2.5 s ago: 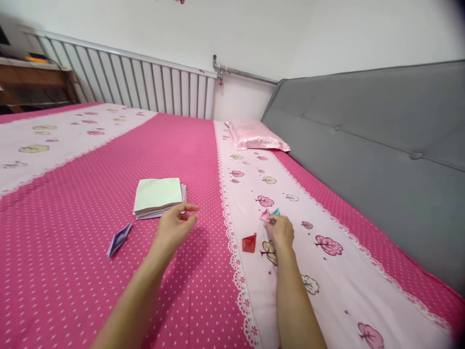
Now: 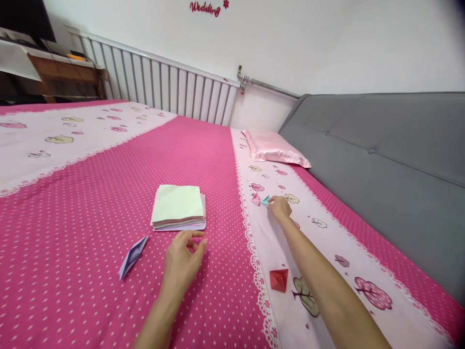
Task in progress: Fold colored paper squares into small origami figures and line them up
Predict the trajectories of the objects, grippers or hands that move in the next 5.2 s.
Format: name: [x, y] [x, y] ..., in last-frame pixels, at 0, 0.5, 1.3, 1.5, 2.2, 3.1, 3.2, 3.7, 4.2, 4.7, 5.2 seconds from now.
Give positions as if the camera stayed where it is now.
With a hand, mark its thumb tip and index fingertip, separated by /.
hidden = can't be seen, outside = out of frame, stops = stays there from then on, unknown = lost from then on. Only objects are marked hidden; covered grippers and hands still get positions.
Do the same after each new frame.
light blue origami figure: [265, 202] [264, 198] [218, 244] [220, 247] [228, 253] [224, 260] [224, 260] [224, 259] [220, 255] [221, 249] [232, 237]
left hand: [205, 240]/[202, 236] [208, 238]/[206, 236] [218, 242]/[219, 234] [222, 244]/[222, 237] [231, 252]/[230, 243] [222, 258]/[226, 249] [222, 258]/[226, 250] [224, 254]/[225, 249] [219, 252]/[220, 246] [222, 252]/[222, 245] [229, 248]/[227, 239]
right hand: [269, 201]/[272, 199] [268, 206]/[266, 205] [232, 261]/[218, 254] [231, 261]/[225, 249] [233, 245]/[230, 245] [230, 254]/[229, 257] [229, 254]/[229, 258] [228, 250]/[226, 253] [229, 248]/[227, 239] [227, 252]/[224, 252] [233, 237]/[230, 239]

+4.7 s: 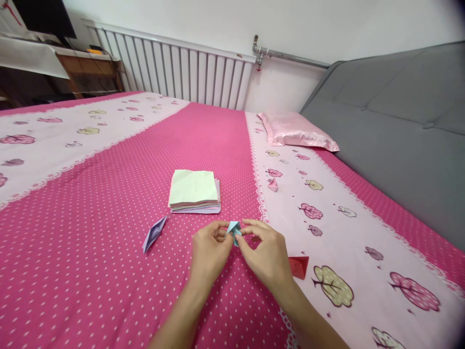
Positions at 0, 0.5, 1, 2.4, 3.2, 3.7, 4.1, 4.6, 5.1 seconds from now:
light blue origami figure: [234, 231] [245, 219] [246, 219] [284, 185] stops
red origami figure: [299, 267] [299, 267] [299, 267] [299, 267] [262, 214] [226, 220] [226, 221] [222, 223] [227, 225]
left hand: [235, 233]/[235, 227] [243, 229]/[240, 221] [236, 223]/[233, 215] [231, 222]/[226, 218] [246, 231]/[237, 215] [239, 231]/[231, 212] [229, 226]/[225, 209] [220, 222]/[224, 214] [226, 227]/[230, 216]
right hand: [241, 234]/[237, 234] [247, 219]/[243, 221] [247, 220]/[245, 223] [293, 200]/[293, 200] [274, 212]/[270, 213] [243, 223]/[242, 229] [238, 227]/[239, 232] [236, 229]/[227, 224] [236, 230]/[227, 227]

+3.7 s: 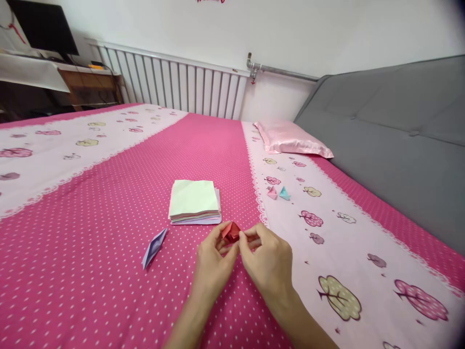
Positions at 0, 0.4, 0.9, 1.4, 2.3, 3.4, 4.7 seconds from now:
red origami figure: [231, 232] [230, 233] [227, 234] [231, 236] [234, 233] [231, 231] [227, 244]
left hand: [244, 242]/[234, 222] [233, 237]/[228, 219] [223, 233]/[227, 224] [230, 238]/[233, 227] [232, 231]/[232, 221] [230, 233]/[232, 222] [223, 235]/[231, 232]
right hand: [247, 234]/[246, 240] [242, 237]/[244, 243] [241, 240]/[231, 235] [239, 241]/[231, 238] [239, 236]/[230, 234] [239, 238]/[230, 229] [234, 251]/[223, 236]

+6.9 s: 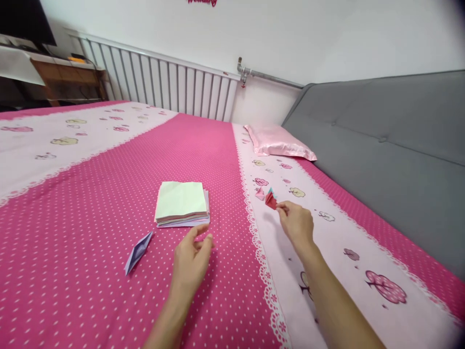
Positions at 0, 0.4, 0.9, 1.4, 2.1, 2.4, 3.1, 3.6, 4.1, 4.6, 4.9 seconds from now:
red origami figure: [271, 201] [284, 193] [280, 196] [285, 199] stops
pale green paper square: [180, 199] [180, 199] [180, 199] [180, 199] [180, 199] [179, 201] outside outside outside outside outside
left hand: [211, 234]/[209, 226] [212, 233]/[209, 228] [210, 234]/[208, 229] [210, 248]/[213, 244] [210, 251]/[213, 245] [209, 252]/[213, 245] outside/[199, 317] outside outside outside outside
right hand: [281, 208]/[277, 207] [290, 196]/[291, 196] [283, 195]/[286, 189] [198, 213]/[195, 198] [191, 221]/[186, 204] [190, 214]/[187, 209] outside outside outside outside outside

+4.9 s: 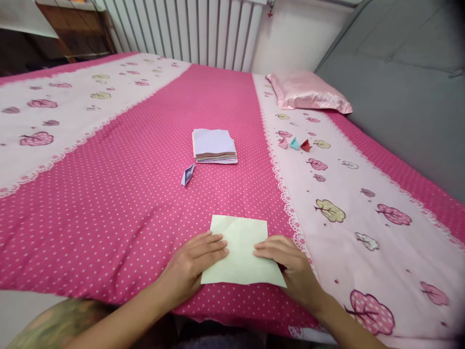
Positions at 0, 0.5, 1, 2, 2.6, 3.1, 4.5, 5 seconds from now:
pale green paper square: [240, 250] [240, 234] [235, 231] [237, 233] [241, 233] [230, 246] [236, 250] [231, 256]
left hand: [214, 260]/[233, 252] [214, 238]/[211, 243] [231, 257]/[248, 246] [230, 262]/[214, 219] [244, 268]/[249, 291] [230, 249]/[236, 233] [239, 261]/[251, 261] [248, 270]/[253, 261]
right hand: [263, 262]/[253, 254] [262, 242]/[270, 255] [260, 246]/[243, 230] [254, 260]/[254, 224] [278, 243]/[265, 241] [257, 271]/[243, 273] [259, 262]/[267, 269] [254, 269]/[269, 273]

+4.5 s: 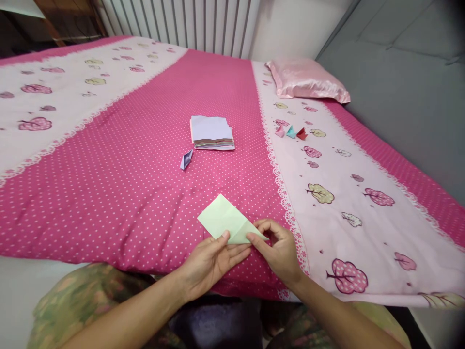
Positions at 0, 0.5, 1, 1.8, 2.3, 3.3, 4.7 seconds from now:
pale green paper square: [230, 223] [225, 228] [221, 223] [239, 230] [242, 220] [243, 231] [242, 229]
left hand: [232, 232]/[243, 231] [239, 238]/[245, 232] [233, 231]/[237, 229] [239, 237]/[245, 258] [239, 239]/[244, 240] [222, 246]/[240, 229] [234, 242]/[208, 196]
right hand: [250, 233]/[257, 238] [245, 238]/[258, 242] [248, 236]/[254, 228] [250, 239]/[258, 245] [248, 237]/[251, 239] [251, 246]/[244, 239] [252, 232]/[264, 230]

